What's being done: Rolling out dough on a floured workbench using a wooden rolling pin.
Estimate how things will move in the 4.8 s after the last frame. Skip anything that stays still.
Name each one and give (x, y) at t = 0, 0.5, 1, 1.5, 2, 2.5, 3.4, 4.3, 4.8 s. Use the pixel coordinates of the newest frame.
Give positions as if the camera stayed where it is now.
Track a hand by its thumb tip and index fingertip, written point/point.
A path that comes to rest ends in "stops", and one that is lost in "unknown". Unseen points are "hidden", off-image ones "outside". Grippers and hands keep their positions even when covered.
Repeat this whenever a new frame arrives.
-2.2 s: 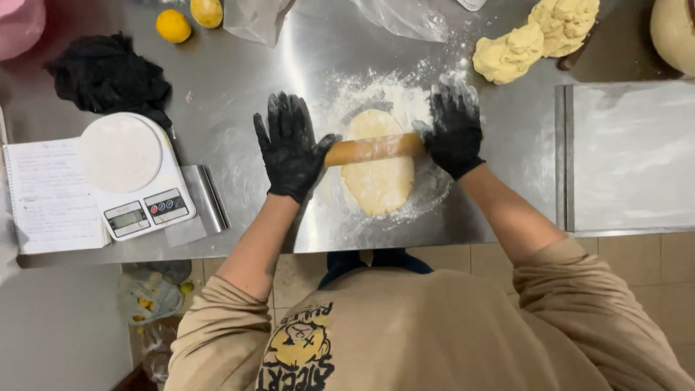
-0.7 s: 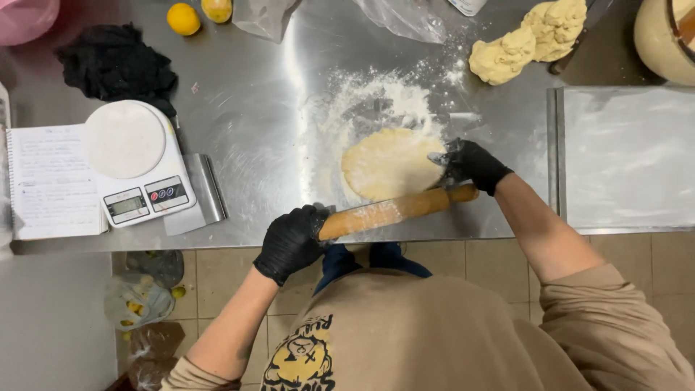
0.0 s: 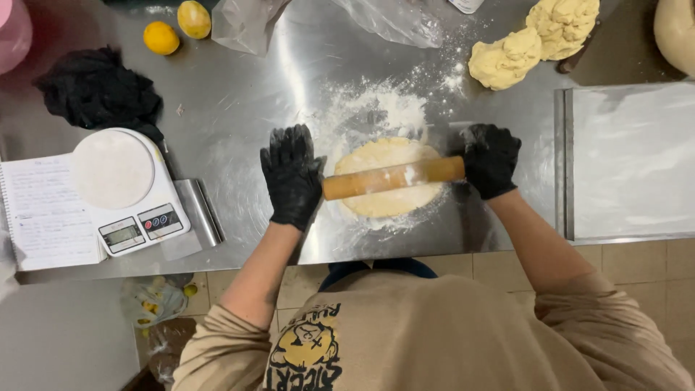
wooden rolling pin: (393, 177) (396, 168) (399, 213) (383, 203) (391, 214) (406, 194) (406, 219) (398, 200) (430, 207)
left hand: (322, 162)/(303, 129) (334, 158)/(307, 123) (348, 232)/(326, 200) (333, 225)/(306, 200) (349, 250)/(327, 216) (362, 177)/(360, 141) (351, 226)/(361, 188) (434, 201)/(449, 170) (429, 223)/(461, 171)
right hand: (462, 155)/(466, 143) (467, 135)/(469, 115) (452, 213)/(471, 181) (437, 163)/(437, 129) (433, 206)/(439, 164) (464, 203)/(469, 191) (457, 237)/(470, 217) (391, 286)/(419, 267) (455, 283)/(464, 260)

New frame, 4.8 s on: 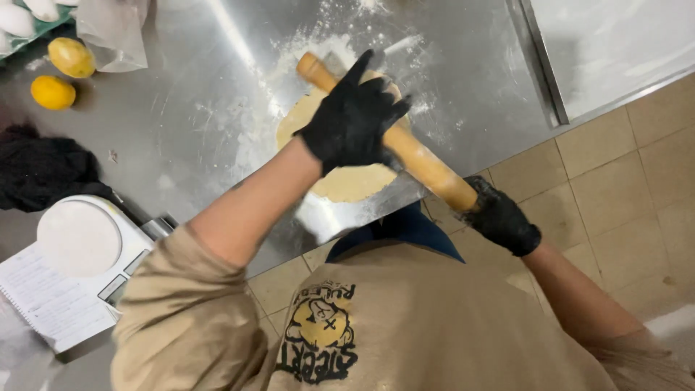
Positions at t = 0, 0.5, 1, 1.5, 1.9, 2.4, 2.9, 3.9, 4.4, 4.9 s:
wooden rolling pin: (400, 143) (365, 181) (350, 173) (372, 158) (398, 160) (345, 122) (322, 64) (347, 126) (368, 152) (387, 78)
left hand: (400, 162)/(413, 91) (353, 250)/(321, 225) (375, 240)/(313, 223) (401, 229)/(347, 210) (387, 235)/(373, 205) (311, 160)/(273, 127) (257, 61)/(215, 30) (292, 131)/(252, 104) (304, 158)/(306, 124) (397, 24)/outside
right hand: (457, 210)/(459, 184) (410, 131)/(380, 123) (346, 120)/(312, 112) (374, 117)/(347, 94) (416, 119)/(396, 101) (407, 99)/(401, 72) outside (384, 63)/(382, 21) (434, 171)/(427, 146) (434, 112)/(448, 76)

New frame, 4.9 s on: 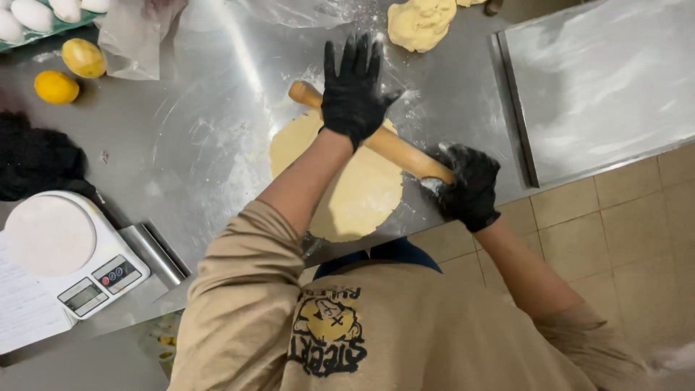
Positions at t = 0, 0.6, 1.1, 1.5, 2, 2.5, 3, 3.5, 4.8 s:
wooden rolling pin: (386, 142) (348, 162) (327, 122) (332, 113) (360, 158) (382, 202) (366, 208) (315, 202) (339, 207)
left hand: (399, 96)/(376, 44) (296, 196)/(285, 156) (271, 123)/(232, 99) (275, 108)/(239, 83) (318, 154)/(269, 123) (346, 231)/(334, 203) (380, 268)/(342, 250) (340, 266)/(288, 254) (350, 267)/(323, 252)
right hand: (425, 178)/(441, 150) (418, 154)/(401, 127) (379, 80)/(374, 54) (372, 57)/(371, 37) (387, 104)/(374, 81) (442, 190)/(424, 169) (374, 169)/(350, 148) (257, 174)/(226, 140) (337, 196)/(310, 172)

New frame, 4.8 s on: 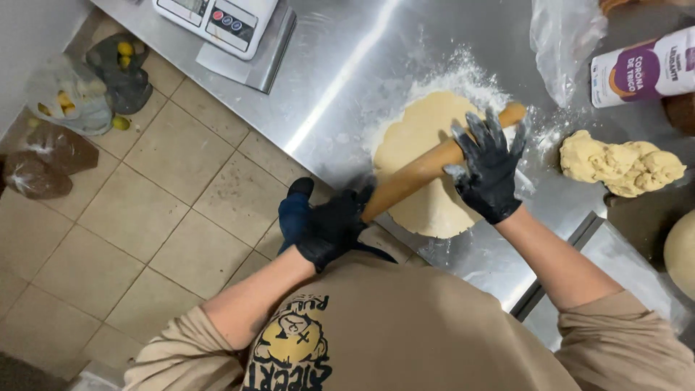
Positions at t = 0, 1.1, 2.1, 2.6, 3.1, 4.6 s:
wooden rolling pin: (421, 171) (455, 132) (490, 107) (484, 106) (426, 121) (372, 172)
left hand: (363, 215)/(361, 184) (388, 138)/(419, 94) (509, 34)/(520, 1) (460, 75)/(474, 40) (446, 96)/(477, 54) (394, 182)/(436, 137)
right hand: (439, 162)/(444, 127) (490, 166)/(508, 126) (544, 135)/(550, 131) (503, 160)/(529, 140) (448, 178)/(487, 156) (349, 252)/(377, 243)

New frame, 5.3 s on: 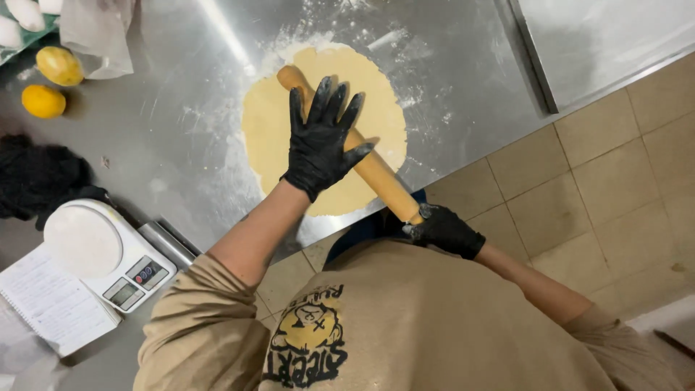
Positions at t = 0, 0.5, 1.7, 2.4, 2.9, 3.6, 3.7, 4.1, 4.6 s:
wooden rolling pin: (361, 157) (411, 115) (359, 83) (313, 116) (314, 112) (301, 121) (300, 120) (330, 143) (355, 144)
left hand: (373, 148)/(358, 95) (437, 66)/(423, 4) (343, 34)/outside (292, 171)/(264, 141) (266, 152)/(265, 142) (180, 180)/(168, 161) (156, 195)/(148, 178) (203, 198)/(191, 193) (186, 119)/(124, 78)
right hand: (407, 234)/(412, 223) (455, 178)/(462, 160) (411, 70)/(420, 46) (353, 89)/(327, 67) (361, 84)/(339, 67) (338, 84)/(312, 68) (337, 92)/(311, 71) (381, 100)/(350, 88) (419, 116)/(399, 96)

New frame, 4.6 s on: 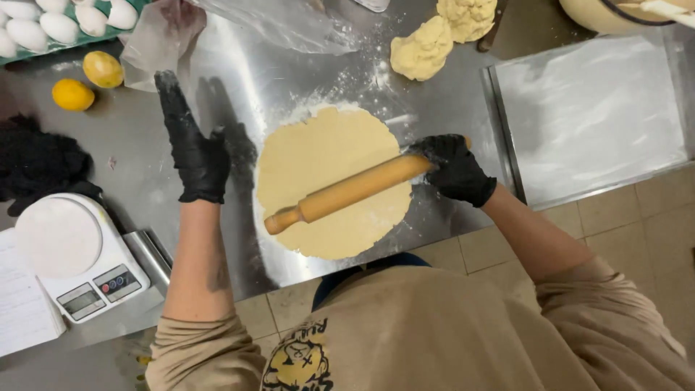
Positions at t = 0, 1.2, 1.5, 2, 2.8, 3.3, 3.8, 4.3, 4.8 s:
wooden rolling pin: (366, 184) (312, 103) (312, 106) (336, 138) (364, 216) (346, 146) (332, 154) (288, 176) (244, 202)
left hand: (219, 131)/(178, 85) (238, 100)/(220, 88) (250, 90)/(227, 74) (305, 170)/(278, 136) (312, 242)/(301, 216) (314, 102)/(322, 90) (345, 132)/(352, 98) (304, 148)/(302, 115) (233, 203)/(226, 168)
right hand: (428, 170)/(414, 150) (348, 60)/(342, 50) (345, 51)/(348, 50) (375, 124)/(368, 95) (407, 209)/(411, 178) (380, 189)/(394, 167) (365, 204)/(371, 185) (312, 227)/(320, 195) (287, 253)/(291, 213)

